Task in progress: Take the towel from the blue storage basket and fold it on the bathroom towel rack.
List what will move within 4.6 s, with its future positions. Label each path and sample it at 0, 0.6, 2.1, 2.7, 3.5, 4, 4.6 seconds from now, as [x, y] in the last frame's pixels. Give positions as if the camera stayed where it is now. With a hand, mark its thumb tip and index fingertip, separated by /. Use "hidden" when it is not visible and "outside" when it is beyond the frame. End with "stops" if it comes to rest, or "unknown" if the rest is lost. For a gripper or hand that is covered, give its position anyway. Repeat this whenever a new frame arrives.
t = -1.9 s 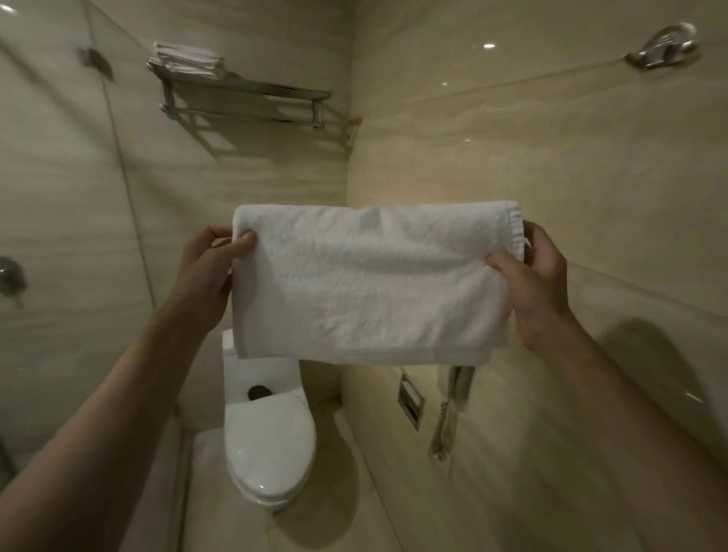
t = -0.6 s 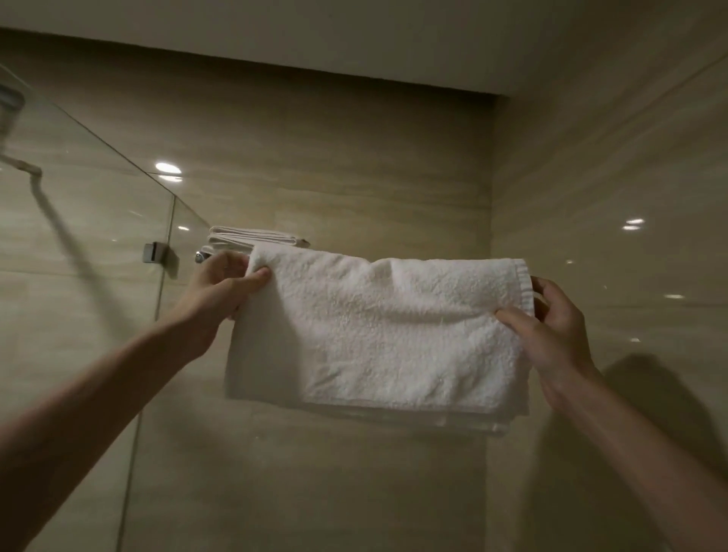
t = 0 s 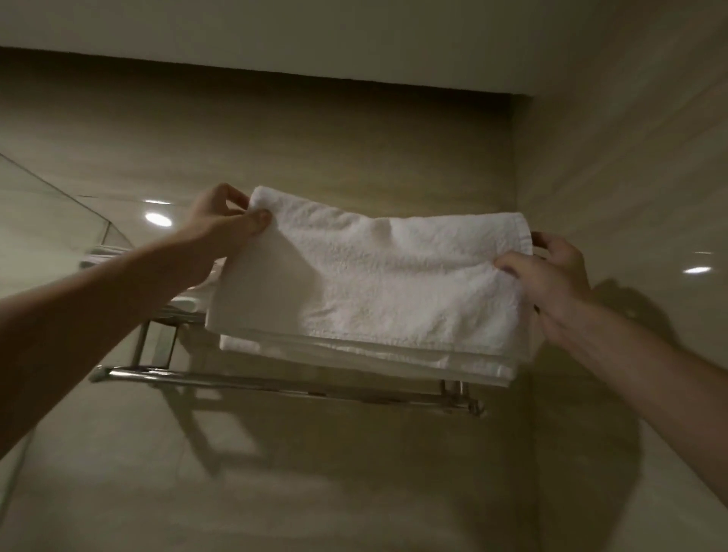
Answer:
white folded towel: [373, 290] [380, 307] [367, 300] [364, 305] hidden hidden hidden
left hand: [268, 211]/[253, 201] [310, 234]/[313, 231] [290, 306]/[308, 270] [247, 438]/[264, 390] unknown
right hand: [493, 256]/[511, 233] [466, 292]/[473, 290] [463, 319]/[427, 288] [416, 423]/[413, 390] unknown

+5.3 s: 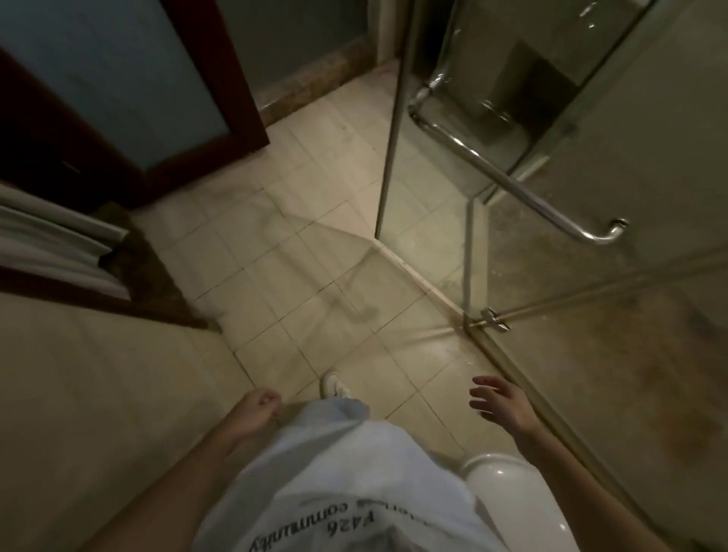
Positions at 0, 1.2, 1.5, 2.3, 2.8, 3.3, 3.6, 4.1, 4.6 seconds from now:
left hand: [278, 402]/[282, 405] [180, 164]/[187, 171] [187, 91]/[191, 98] outside outside outside outside outside outside
right hand: [481, 394]/[474, 386] [316, 114]/[314, 116] [341, 109]/[342, 114] [391, 39]/[389, 47] outside outside outside outside outside

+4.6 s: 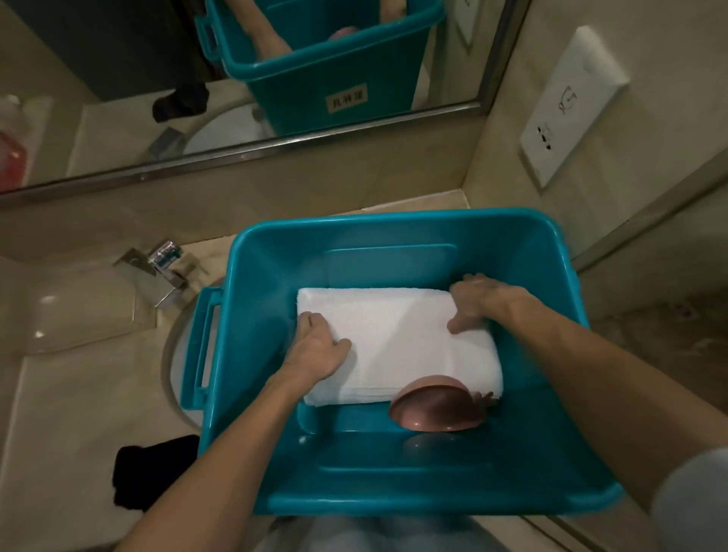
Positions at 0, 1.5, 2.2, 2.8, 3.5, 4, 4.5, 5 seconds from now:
white folded towel: [396, 341] [406, 324] [424, 286] [334, 363] hidden hidden hidden hidden
left hand: [344, 341]/[321, 326] [359, 332]/[341, 338] [312, 284]/[319, 287] [205, 253]/[201, 200] unknown
right hand: [450, 327]/[457, 304] [455, 281]/[467, 275] [531, 231]/[568, 206] [652, 424]/outside unknown

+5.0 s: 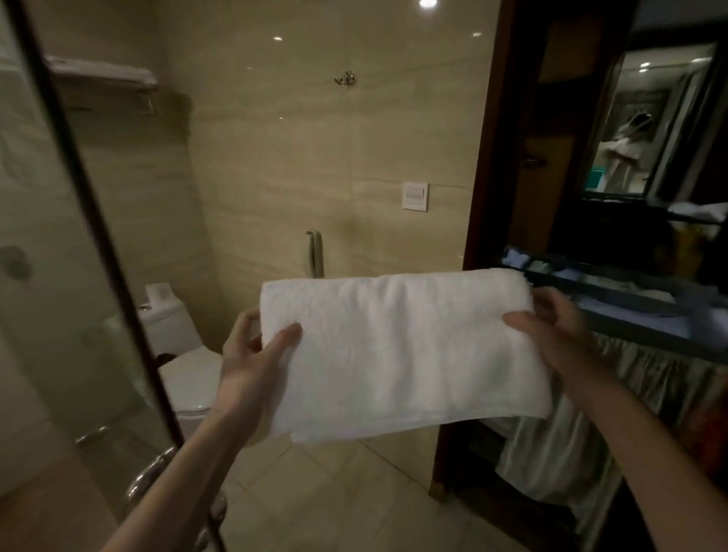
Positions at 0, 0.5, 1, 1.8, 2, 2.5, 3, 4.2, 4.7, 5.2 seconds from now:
white folded towel: [400, 353] [368, 235] [268, 188] [193, 118] [179, 112] [137, 103] [113, 61] [104, 58] [106, 62] [111, 68]
left hand: [297, 326]/[284, 313] [298, 233]/[286, 228] [202, 183]/[186, 181] [132, 101]/[120, 94] [119, 96]/[106, 88] [80, 84]/[66, 76] [61, 32]/[42, 19] [82, 43]/[75, 45] [88, 62]/[71, 47] [95, 112]/[83, 105]
right hand: [504, 310]/[518, 292] [414, 216]/[421, 207] [307, 172]/[312, 166] [222, 105]/[224, 102] [207, 100]/[208, 95] [167, 91]/[170, 88] [147, 50]/[149, 49] [116, 49]/[114, 51] [123, 67]/[122, 54] [139, 111]/[137, 112]

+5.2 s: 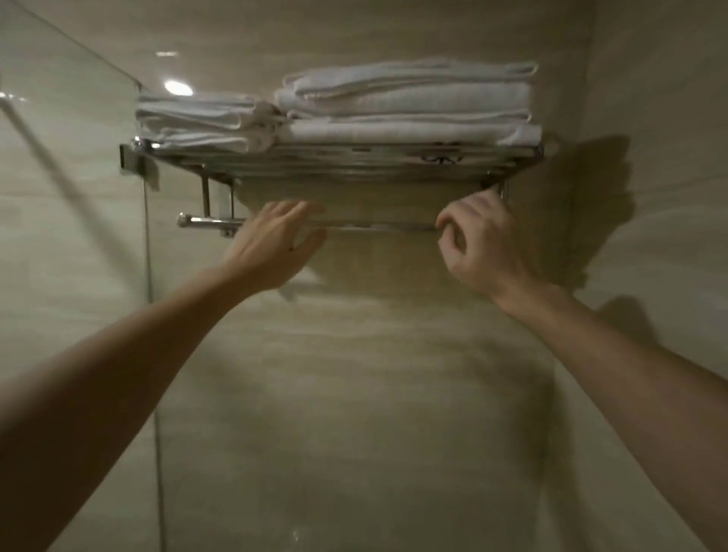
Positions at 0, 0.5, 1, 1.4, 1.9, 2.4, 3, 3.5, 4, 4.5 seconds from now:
left hand: [326, 232]/[322, 213] outside unknown
right hand: [452, 227]/[446, 229] outside outside outside unknown

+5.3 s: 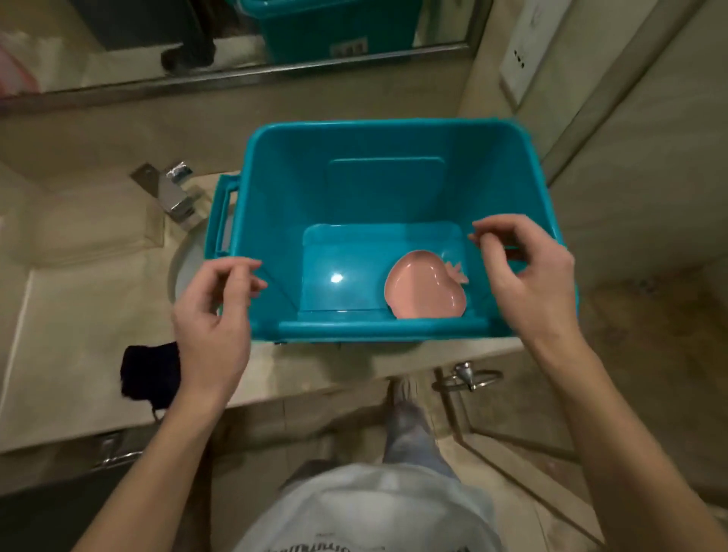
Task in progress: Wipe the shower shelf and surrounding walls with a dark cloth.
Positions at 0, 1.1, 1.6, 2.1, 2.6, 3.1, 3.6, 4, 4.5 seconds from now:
dark cloth: [151, 373] [180, 370] [177, 375] [143, 325] [165, 301] outside outside outside outside
left hand: [240, 265]/[257, 264] [140, 339]/[124, 339] [150, 363]/[136, 376] [98, 328]/[85, 319] [90, 288]/[72, 251] outside outside outside outside
right hand: [488, 237]/[477, 228] [145, 283]/[133, 272] [141, 340]/[152, 331] [129, 339]/[128, 317] [134, 337]/[162, 310] unknown

